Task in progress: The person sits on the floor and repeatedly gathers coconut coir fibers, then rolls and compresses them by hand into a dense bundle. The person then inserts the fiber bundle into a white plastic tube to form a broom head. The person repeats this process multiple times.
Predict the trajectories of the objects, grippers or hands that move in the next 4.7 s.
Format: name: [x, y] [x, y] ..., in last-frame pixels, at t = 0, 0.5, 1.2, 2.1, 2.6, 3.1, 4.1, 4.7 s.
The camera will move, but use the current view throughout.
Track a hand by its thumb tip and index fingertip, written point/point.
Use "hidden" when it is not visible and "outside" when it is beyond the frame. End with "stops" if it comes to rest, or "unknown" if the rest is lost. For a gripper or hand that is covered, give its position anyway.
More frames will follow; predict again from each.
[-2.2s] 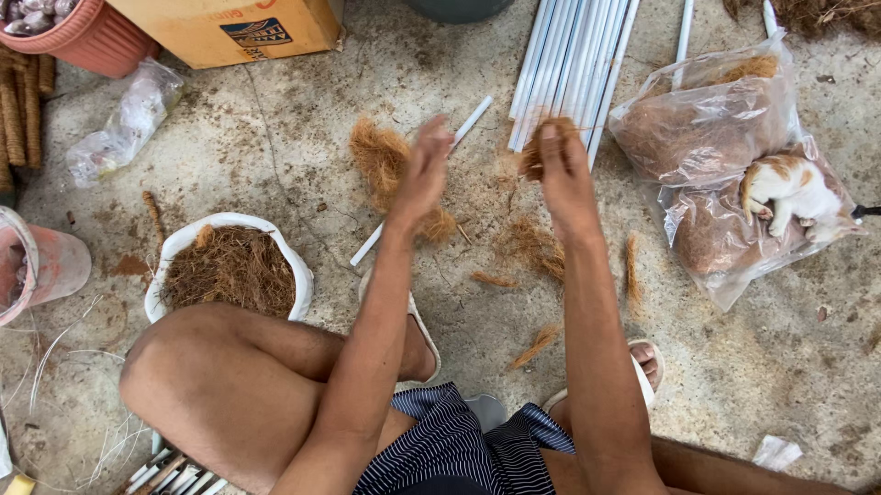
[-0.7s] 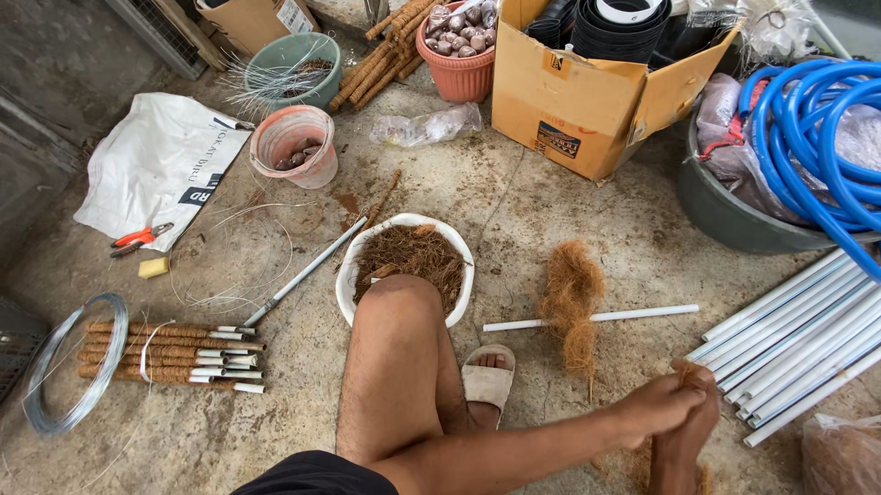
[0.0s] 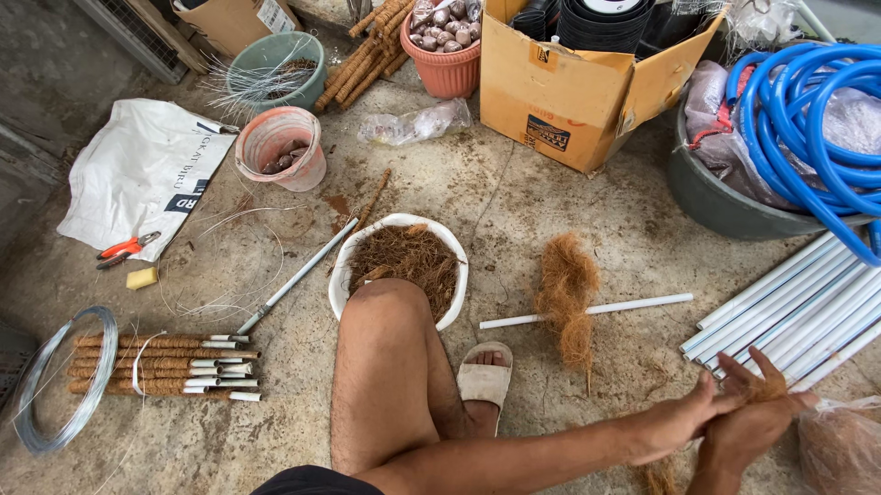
hand-rolled tuft of brown coir fiber: [756, 391] [658, 337] [690, 377] hidden hidden hidden [640, 368] [691, 387]
left hand: [705, 368]/[748, 398] [637, 312]/[657, 328] [690, 341]/[717, 345] [642, 321]/[675, 327] [662, 341]/[715, 364] [636, 322]/[669, 341] [643, 340]/[675, 341] [678, 365]/[709, 383]
right hand: [805, 388]/[745, 347] [667, 367]/[670, 328] [690, 372]/[689, 364] [678, 387]/[675, 324] [757, 373]/[773, 338] [682, 373]/[711, 337] [656, 335]/[668, 325] [741, 379]/[736, 354]

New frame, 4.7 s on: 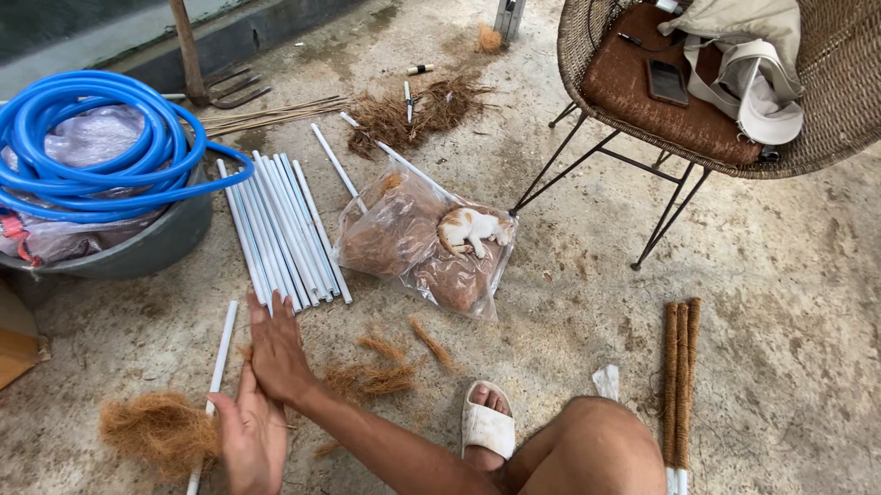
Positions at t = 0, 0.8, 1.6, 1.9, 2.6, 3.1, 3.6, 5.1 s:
hand-rolled tuft of brown coir fiber: [251, 360] hidden [257, 407] [253, 338] [232, 379] [152, 398] hidden [209, 399]
left hand: [204, 381]/[253, 344] [199, 384]/[235, 348] [153, 383]/[191, 318] [246, 361]/[265, 338] [175, 373]/[194, 368] [160, 374]/[175, 366] [213, 382]/[204, 359] [187, 401]/[201, 385]
right hand: [252, 320]/[241, 309] [229, 375]/[223, 361] [174, 433]/[163, 379] [239, 332]/[243, 293] [278, 394]/[276, 398] [284, 350]/[274, 347] [214, 371]/[194, 350] [283, 405]/[295, 416]

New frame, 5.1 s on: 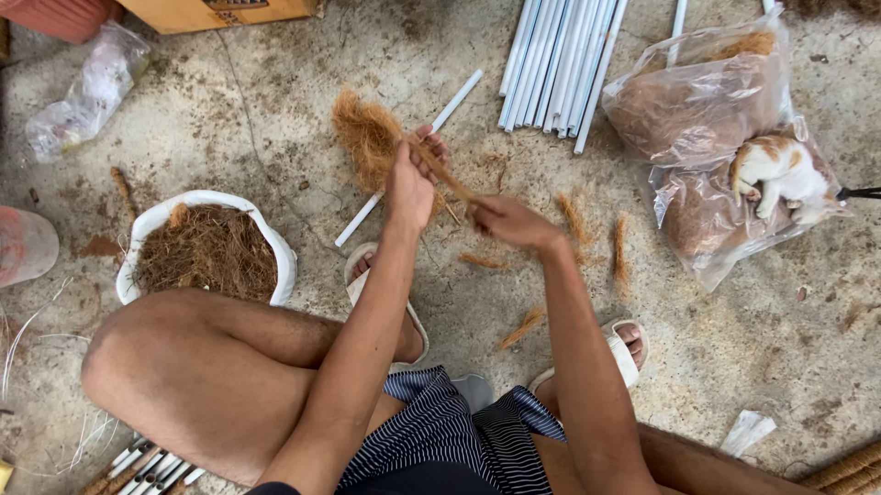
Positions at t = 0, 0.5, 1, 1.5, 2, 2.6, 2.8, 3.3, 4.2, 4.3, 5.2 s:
hand-rolled tuft of brown coir fiber: [440, 172] [541, 160] stops
hand-rolled tuft of brown coir fiber: hidden hidden hidden [462, 164] [519, 132] [555, 121] [465, 134] [446, 144] [437, 173] [446, 176] [469, 169]
large fluffy clump of coir fiber: [368, 138] [381, 152] [378, 147] [376, 144] [360, 142] stops
left hand: [408, 146]/[423, 140] [409, 191]/[410, 188] [407, 181]/[413, 191] [390, 175]/[391, 170] [382, 149]/[380, 144] [410, 122]/[429, 114] [425, 118]/[459, 106] [439, 131]/[453, 114] [411, 114]/[425, 99] [420, 118]/[442, 101] [438, 154]/[488, 139]
right hand: [473, 209]/[474, 225] [528, 186]/[547, 161] [429, 203]/[435, 203] [463, 169]/[459, 166] [531, 122]/[534, 98] [543, 117]/[542, 111] [487, 161]/[479, 159] [479, 164]/[478, 157] [469, 171]/[465, 146] [491, 132]/[479, 108] [480, 138]/[459, 111]

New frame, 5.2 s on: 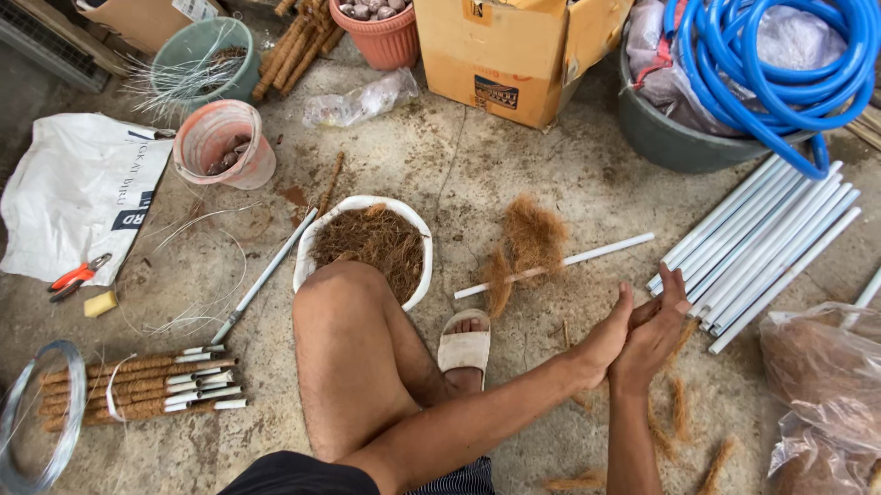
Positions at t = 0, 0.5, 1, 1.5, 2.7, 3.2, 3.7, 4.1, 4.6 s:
hand-rolled tuft of brown coir fiber: [641, 319] [627, 321] [591, 294] [587, 303] [640, 337] [673, 363] [624, 315] [642, 334] [623, 323]
left hand: [624, 291]/[663, 305] [614, 292]/[652, 302] [578, 265]/[595, 234] [566, 245]/[607, 235] [632, 304]/[669, 303] [653, 336]/[682, 343] [629, 293]/[655, 295] [643, 324]/[658, 333] [623, 285]/[651, 285]
right hand: [681, 305]/[662, 272] [659, 310]/[653, 272] [597, 312]/[616, 274] [605, 306]/[588, 294] [692, 343]/[697, 298] [760, 342]/[758, 302] [664, 325]/[669, 276] [719, 322]/[683, 291] [678, 313]/[652, 290]

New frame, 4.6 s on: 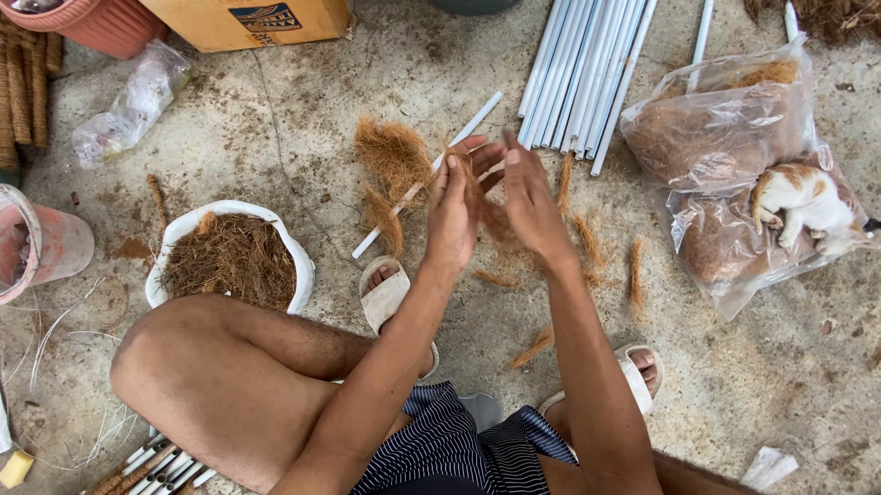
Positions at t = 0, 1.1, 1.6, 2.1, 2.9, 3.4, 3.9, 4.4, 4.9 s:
hand-rolled tuft of brown coir fiber: [478, 195] [439, 234] [461, 190] [472, 175] [501, 192] [475, 183] [512, 204] [508, 197] [535, 236]
left hand: [457, 160]/[482, 144] [426, 184]/[451, 162] [469, 176]/[532, 164] [463, 178]/[500, 160] [480, 187]/[514, 185] [445, 167]/[478, 134] [514, 193]/[521, 214] [478, 186]/[509, 176] [501, 191]/[526, 171]
right hand: [503, 161]/[486, 149] [443, 191]/[444, 175] [487, 185]/[469, 140] [505, 184]/[493, 129] [506, 168]/[498, 181] [494, 172]/[500, 121] [582, 127]/[528, 124] [524, 151]/[488, 148] [572, 145]/[561, 114]

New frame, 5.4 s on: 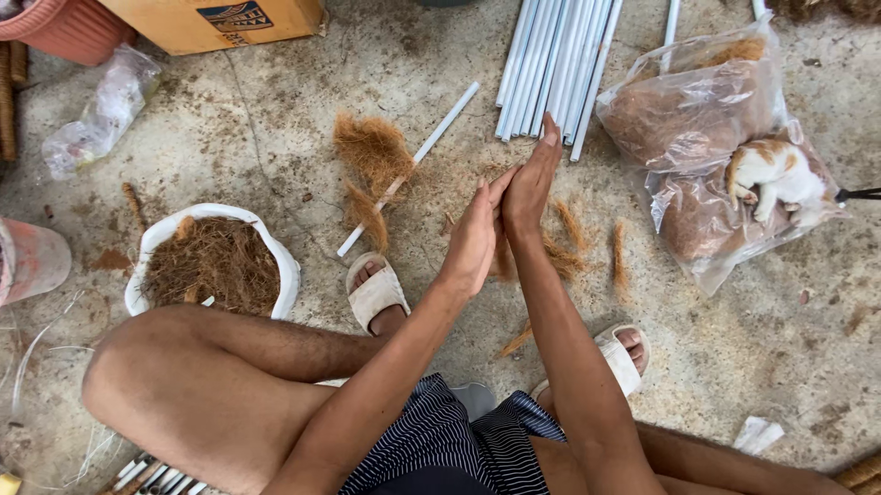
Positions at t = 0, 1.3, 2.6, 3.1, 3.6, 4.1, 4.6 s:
hand-rolled tuft of brown coir fiber: [502, 245] [455, 255] [455, 255] [455, 255] hidden hidden hidden
left hand: [481, 184]/[512, 173] [449, 177]/[458, 172] [437, 166]/[451, 162] [457, 163]/[474, 160] [471, 164]/[477, 159] [482, 176]/[491, 158] [441, 170]/[464, 162]
right hand: [553, 139]/[548, 114] [444, 180]/[430, 177] [442, 171]/[443, 148] [469, 163]/[463, 166] [486, 159]/[470, 168] [474, 156]/[471, 154] [443, 186]/[442, 179]

